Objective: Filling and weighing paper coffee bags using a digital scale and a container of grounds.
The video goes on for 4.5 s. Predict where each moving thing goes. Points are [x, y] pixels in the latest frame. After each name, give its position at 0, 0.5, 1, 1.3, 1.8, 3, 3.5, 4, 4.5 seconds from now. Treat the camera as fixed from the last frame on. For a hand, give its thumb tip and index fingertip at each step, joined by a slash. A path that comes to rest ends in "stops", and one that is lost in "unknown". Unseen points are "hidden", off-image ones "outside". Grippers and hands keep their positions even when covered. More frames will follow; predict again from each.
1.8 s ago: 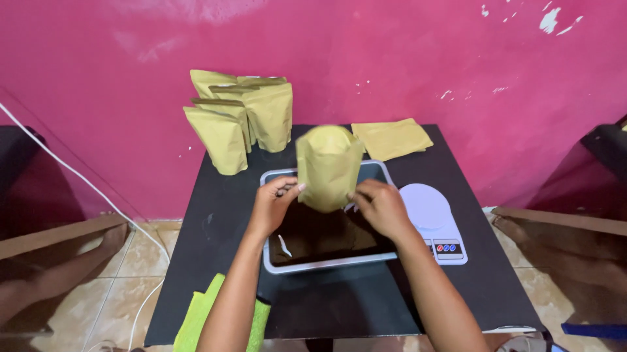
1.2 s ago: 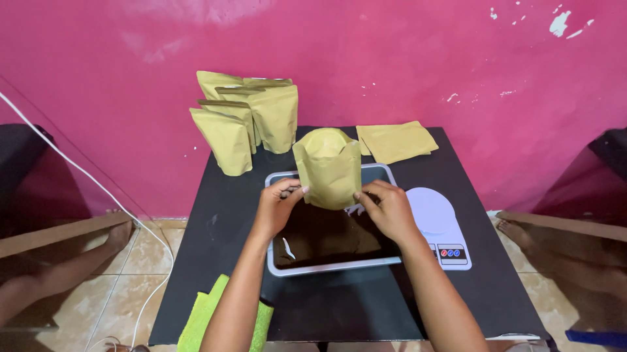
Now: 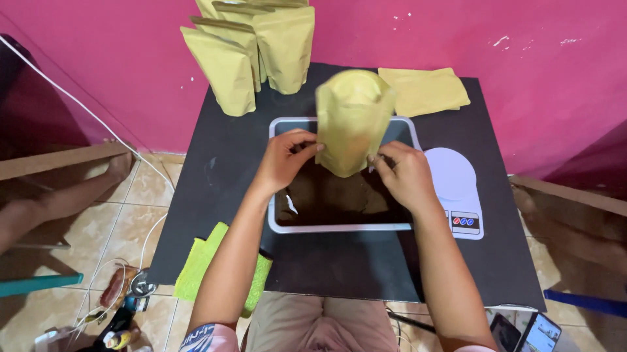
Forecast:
open yellow paper pouch: [352, 122] [348, 118] [346, 121] [351, 128] [356, 126] [335, 113] [338, 111] [342, 114] [343, 115]
stack of flat yellow paper pouches: [425, 92] [425, 92] [425, 92] [425, 92] [419, 80] [424, 54] [507, 119] [548, 46] [361, 46]
left hand: [322, 144]/[322, 138] [318, 141]/[319, 137] [317, 143]/[315, 138] [320, 142]/[320, 136] [324, 138]/[325, 136] [312, 134]/[315, 130] [314, 130]/[316, 131] stops
right hand: [374, 156]/[374, 156] [367, 158]/[366, 159] [403, 133]/[402, 131] [465, 92]/[473, 90] [432, 80]/[458, 76] [427, 64]/[430, 46] [526, 124]/[523, 118] [534, 65]/[542, 56] [367, 71]/[370, 63]

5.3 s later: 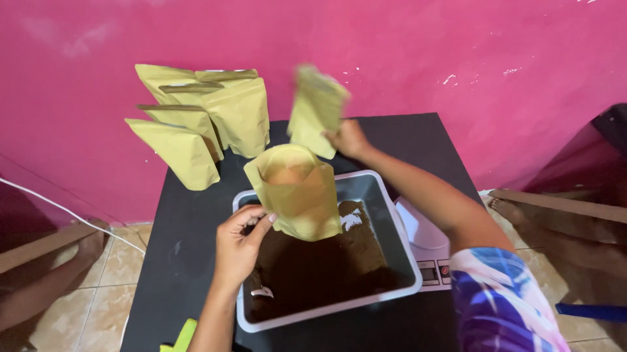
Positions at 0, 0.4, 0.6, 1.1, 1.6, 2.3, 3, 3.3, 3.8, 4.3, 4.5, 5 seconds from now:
stack of flat yellow paper pouches: [316, 110] [443, 112] [529, 97] [405, 109] [419, 129] [400, 142] [394, 131] [400, 132] [399, 129] [402, 129] [404, 128] [405, 136]
right hand: [329, 125]/[337, 128] [453, 127]/[460, 131] [502, 123]/[508, 131] [429, 122]/[426, 109] [444, 140]/[442, 128] [397, 167]/[400, 117] [401, 157]/[384, 120] [402, 151]/[398, 131] [400, 127]/[431, 105] [379, 158]/[369, 136] [371, 153]/[358, 142] [386, 139]/[375, 118]

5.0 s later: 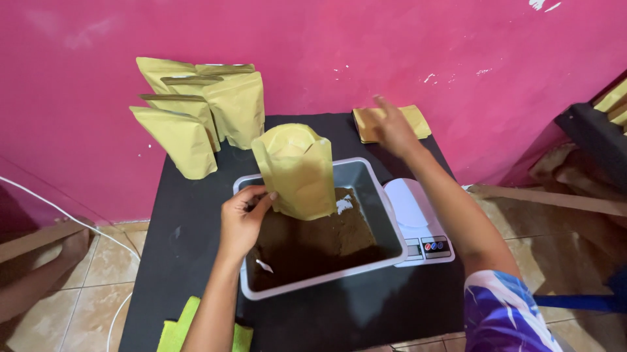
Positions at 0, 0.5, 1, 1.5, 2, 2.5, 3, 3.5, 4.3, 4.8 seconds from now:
open yellow paper pouch: [296, 172] [309, 176] [318, 176] [316, 175] [314, 180] [316, 174] [304, 167] [307, 174] [315, 179] [321, 188]
white digital kitchen scale: [416, 221] [416, 221] [416, 221] [416, 221] [416, 221] [416, 221] [416, 221] [439, 211] stops
left hand: [276, 195]/[277, 191] [282, 200]/[280, 195] [287, 203]/[286, 196] [283, 201]/[282, 194] [289, 206]/[287, 201] [286, 189]/[278, 176] [284, 193]/[282, 186] [288, 198]/[285, 191] [286, 202]/[284, 195] [289, 206]/[289, 199]
right hand: [376, 132]/[366, 113] [378, 187]/[382, 154] [337, 200]/[335, 195] [342, 199]/[339, 195] [342, 202]/[339, 202] [344, 208]/[339, 208] [408, 208]/[417, 187] [406, 215]/[426, 187] [333, 198]/[332, 192] [339, 206]/[337, 205]

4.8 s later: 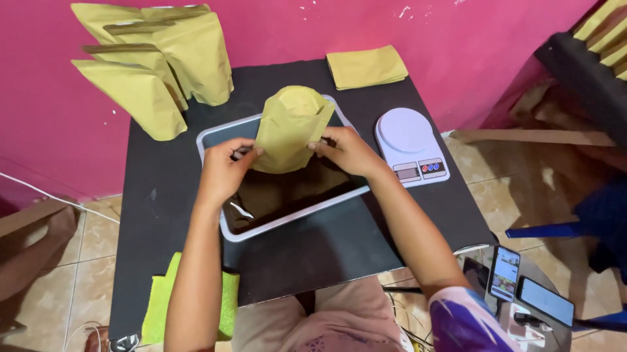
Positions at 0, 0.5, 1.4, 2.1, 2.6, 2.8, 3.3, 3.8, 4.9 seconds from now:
open yellow paper pouch: [291, 130] [284, 124] [298, 133] [292, 143] [291, 154] [300, 135] [307, 126] [296, 108] [291, 108]
left hand: [261, 151]/[261, 144] [263, 157]/[260, 149] [269, 160]/[264, 152] [262, 154]/[259, 147] [266, 161]/[260, 156] [270, 164]/[264, 160] [272, 166]/[266, 158] [272, 161]/[268, 153] [269, 155]/[265, 148]
right hand: [311, 147]/[308, 146] [315, 148]/[314, 149] [315, 164]/[313, 161] [318, 157]/[316, 159] [320, 155]/[320, 161] [323, 149]/[322, 149] [317, 157]/[315, 157] [321, 150]/[320, 150] [320, 152]/[315, 150]

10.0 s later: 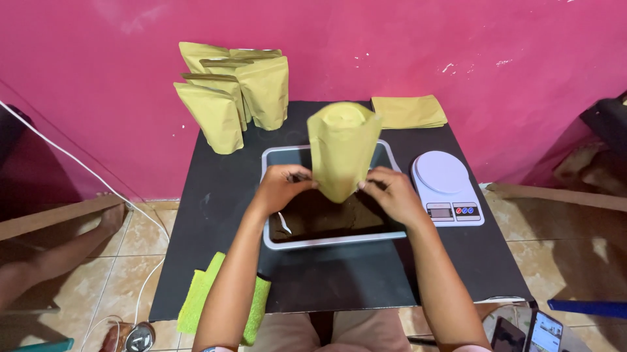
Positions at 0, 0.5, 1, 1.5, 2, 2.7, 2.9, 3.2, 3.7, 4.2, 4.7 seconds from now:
open yellow paper pouch: [343, 151] [347, 146] [348, 147] [346, 137] [350, 141] [347, 144] [342, 135] [348, 140] [349, 146] [337, 160] [335, 165]
left hand: [316, 184]/[314, 176] [314, 179]/[313, 171] [315, 179]/[314, 172] [313, 178]/[313, 171] [313, 178]/[312, 171] [315, 183]/[313, 176] [316, 180]/[313, 173] [316, 181]/[315, 175] [316, 177]/[315, 171] [314, 176]/[310, 174] [311, 169]/[307, 172]

